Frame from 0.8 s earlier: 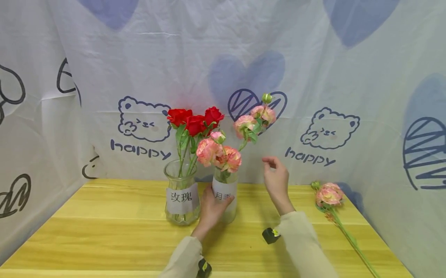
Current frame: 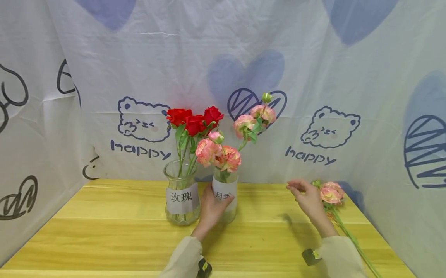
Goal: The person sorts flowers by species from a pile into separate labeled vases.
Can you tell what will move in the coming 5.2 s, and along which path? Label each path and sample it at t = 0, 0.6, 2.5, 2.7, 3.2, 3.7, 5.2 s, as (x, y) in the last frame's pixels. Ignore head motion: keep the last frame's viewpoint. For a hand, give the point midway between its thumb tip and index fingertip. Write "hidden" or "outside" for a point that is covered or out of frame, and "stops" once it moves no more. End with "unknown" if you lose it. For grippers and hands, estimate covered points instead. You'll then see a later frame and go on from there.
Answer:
pink flower stem with green bud: (334, 210) (334, 210) (334, 204) (330, 198) (326, 183) (324, 178) (332, 147)
right hand: (286, 183) (315, 195) (329, 212) (326, 206) (317, 195) (312, 192) (305, 154)

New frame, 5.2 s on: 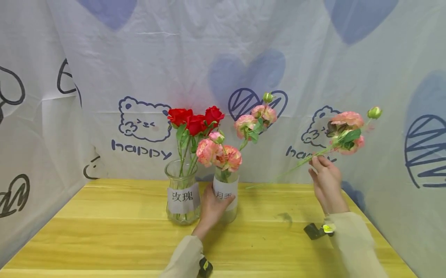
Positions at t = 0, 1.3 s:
pink flower stem with green bud: (333, 147) (313, 98)
right hand: (306, 153) (283, 122)

